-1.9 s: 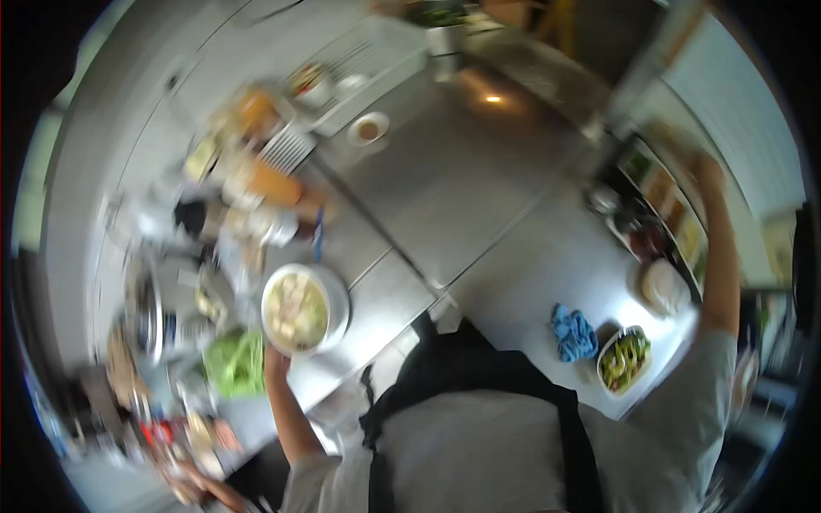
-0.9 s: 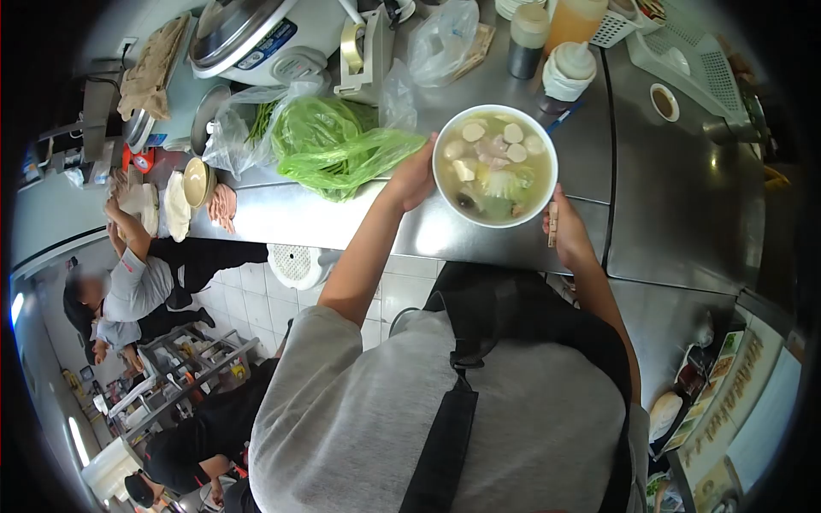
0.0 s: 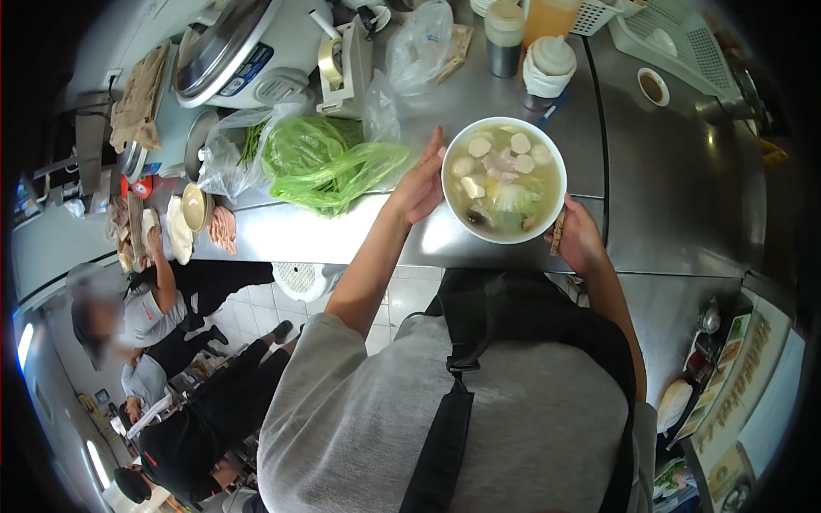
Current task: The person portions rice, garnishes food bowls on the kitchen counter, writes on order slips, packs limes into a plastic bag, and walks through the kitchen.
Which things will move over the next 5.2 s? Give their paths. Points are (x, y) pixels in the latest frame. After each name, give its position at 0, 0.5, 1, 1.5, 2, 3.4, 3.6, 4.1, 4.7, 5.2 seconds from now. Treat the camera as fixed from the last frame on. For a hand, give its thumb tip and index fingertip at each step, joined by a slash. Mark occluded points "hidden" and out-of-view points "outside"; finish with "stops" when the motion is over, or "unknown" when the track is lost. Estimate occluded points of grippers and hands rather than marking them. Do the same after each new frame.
white soup bowl with underplate: (504, 180) (584, 197) (676, 210) (692, 212) (694, 213) (705, 212) (717, 212) (730, 210) stops
wooden clothespin: (558, 232) (609, 261) (676, 270) (685, 268) (679, 266) (742, 251) stops
small metal spoon: hidden hidden hidden hidden hidden hidden hidden (740, 345) (739, 351) (755, 247)
left hand: (444, 150)/(441, 133) (547, 153)/(543, 131) (672, 164)/(678, 158) (686, 185)/(697, 168) (673, 224)/(691, 170) (678, 211)/(679, 185) (692, 213)/(693, 186) (706, 216)/(702, 187) (653, 213)/(660, 186) (655, 215)/(664, 200)
right hand: (568, 194)/(550, 199) (632, 229)/(612, 223) (703, 254)/(690, 248) (711, 253)/(693, 249) (695, 254)/(692, 244) (738, 341)/(742, 341) (725, 341)/(728, 341) (737, 352)/(738, 345) (737, 357)/(735, 351) (748, 274)/(755, 263)

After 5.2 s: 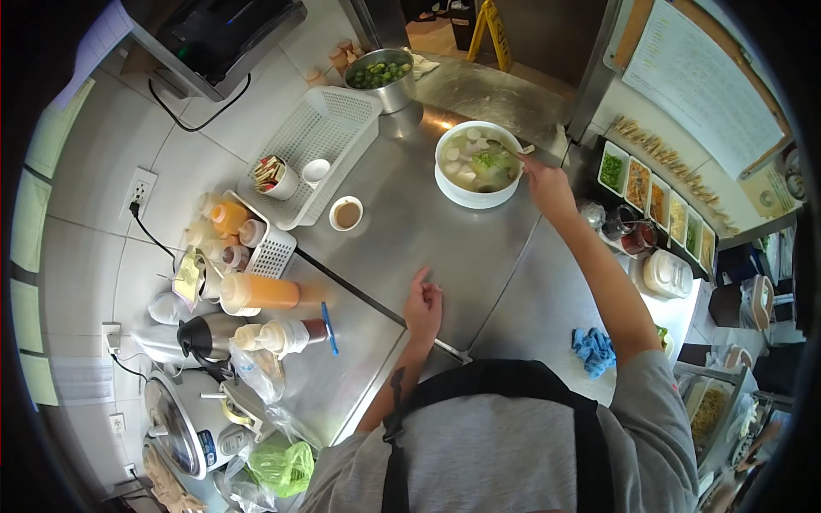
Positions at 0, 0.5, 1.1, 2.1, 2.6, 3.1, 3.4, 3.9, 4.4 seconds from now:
small metal spoon: (509, 150) (621, 182) (642, 189) (651, 188) (646, 197) (650, 200) (652, 192) (521, 146) hidden
left hand: (434, 287)/(425, 270) (439, 285)/(434, 270) (441, 285)/(435, 271) (442, 286)/(435, 272) (441, 286)/(435, 272) (443, 287)/(439, 272) (442, 288)/(437, 273) (438, 290)/(433, 275) (448, 341)/(449, 329)
right hand: (537, 171)/(527, 154) (625, 182)/(628, 190) (643, 200)/(646, 196) (659, 194)/(656, 191) (655, 199)/(656, 201) (652, 200)/(652, 195) (657, 198)/(657, 194) (549, 148)/(541, 142) (639, 172)/(641, 168)

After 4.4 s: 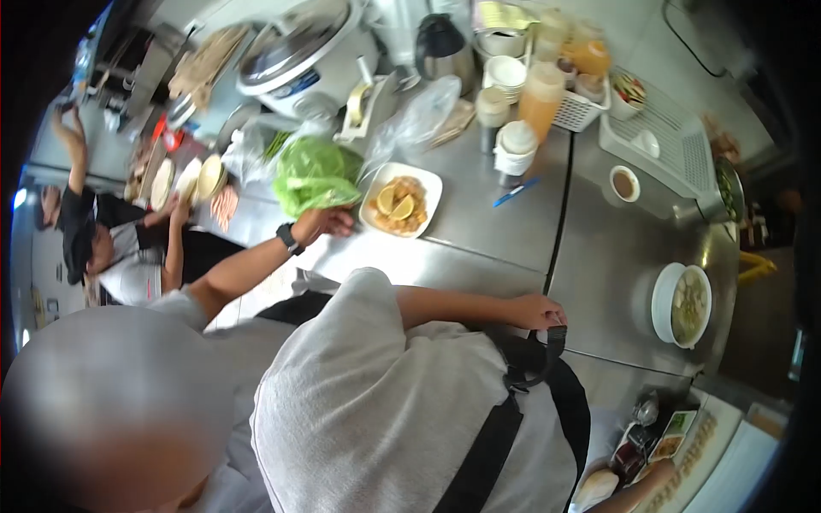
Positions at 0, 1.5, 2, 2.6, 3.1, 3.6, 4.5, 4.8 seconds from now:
yellow order slip: hidden hidden hidden hidden (743, 223) (591, 293) (590, 299) (590, 301)
blue pen: (514, 192) (514, 192) (514, 192) (514, 192) (523, 205) (642, 342) (592, 320) (602, 336)

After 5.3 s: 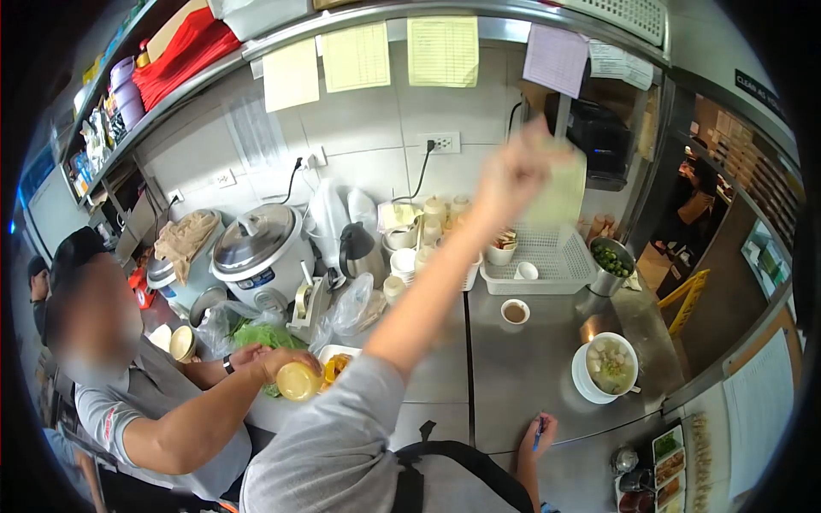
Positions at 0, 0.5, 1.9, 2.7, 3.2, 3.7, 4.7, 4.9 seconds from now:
yellow order slip: (555, 186) (515, 55) stops
blue pen: (538, 435) (536, 437) (542, 432) (523, 437) (520, 429) (535, 430) stops
white printed order slip: (631, 69) (631, 69) (644, 78) (524, 401) (520, 398) (519, 400) (395, 194) (396, 217)
left hand: (539, 183)/(559, 164) (490, 43)/(497, 36) (649, 97)/(640, 100) (506, 418)/(520, 401) (505, 419)/(515, 399) (507, 421)/(517, 391) (393, 188)/(390, 188) (396, 209)/(392, 205)
right hand: (539, 419)/(543, 416) (537, 421)/(540, 417) (545, 421)/(544, 420) (521, 422)/(528, 417) (511, 417)/(516, 414) (530, 418)/(534, 416) (541, 415)/(533, 418) (544, 416)/(537, 417)

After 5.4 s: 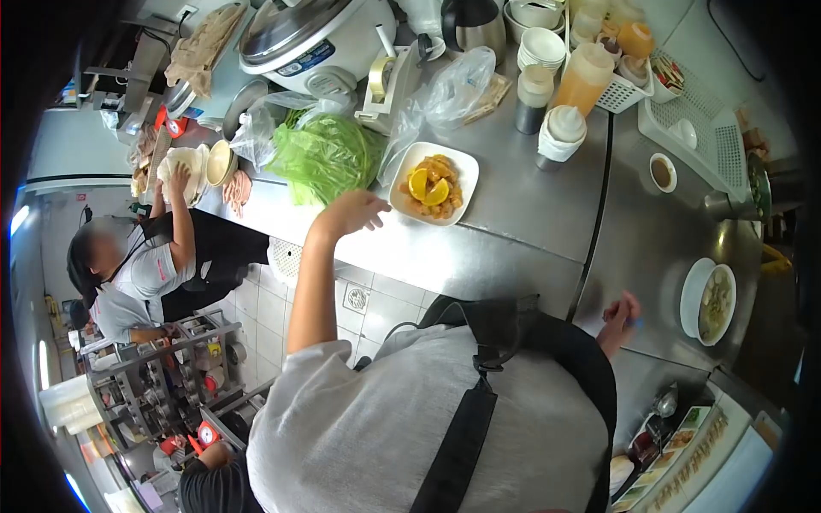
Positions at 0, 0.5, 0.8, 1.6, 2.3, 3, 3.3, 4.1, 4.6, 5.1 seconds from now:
blue pen: (630, 321) (685, 371) (675, 485) (691, 434) (698, 345) (628, 385) (626, 356) (666, 424) (684, 403) (580, 224)
square white dish of food with lemon slices: (434, 183) (428, 183) (457, 202) (617, 284) (646, 290) (658, 274) stops
wooden clothespin: hidden hidden hidden (689, 396) (690, 266) stops
left hand: (385, 197)/(389, 203) (425, 146)/(422, 142) (447, 164)/(443, 164) (617, 248)/(612, 244) (646, 251)/(641, 254) (605, 357)/(607, 348) (593, 351)/(599, 346) (610, 353)/(621, 348) (601, 360)/(606, 356) (535, 282)/(545, 281)
right hand: (625, 302)/(622, 294) (683, 364)/(679, 357) (680, 475)/(680, 474) (690, 424)/(694, 422) (688, 333)/(699, 331) (645, 378)/(630, 362) (633, 348)/(618, 344) (660, 436)/(665, 429) (672, 428)/(679, 419) (585, 257)/(593, 240)

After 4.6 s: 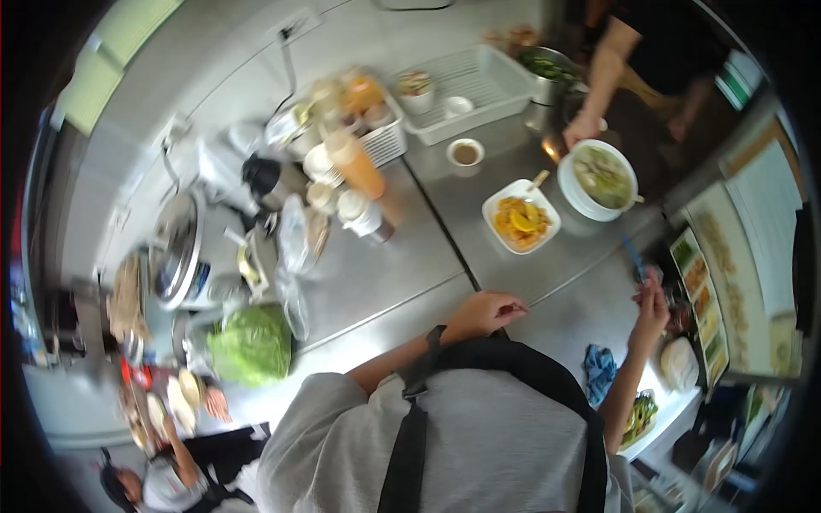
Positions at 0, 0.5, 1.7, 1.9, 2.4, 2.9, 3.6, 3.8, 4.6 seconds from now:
blue pen: (635, 259) (425, 251) (378, 270) stops
small clear plastic bag: (295, 305) (295, 305) (295, 305) (284, 284) (297, 286) (274, 315) (323, 239) (263, 224) (244, 276)
left hand: (518, 315)/(522, 309) (428, 315)/(434, 308) (204, 332)/(205, 327) (249, 324)/(237, 312) (274, 328)/(265, 319) (212, 302)/(227, 308) (289, 245)/(303, 220) (229, 253)/(230, 214) (240, 281)/(236, 259)
right hand: (649, 284)/(649, 273) (444, 267)/(441, 251) (330, 298)/(331, 279) (294, 302)/(293, 287) (317, 288)/(314, 284) (287, 265)/(282, 274) (327, 253)/(326, 244) (471, 75)/(467, 65) (524, 65)/(524, 58)

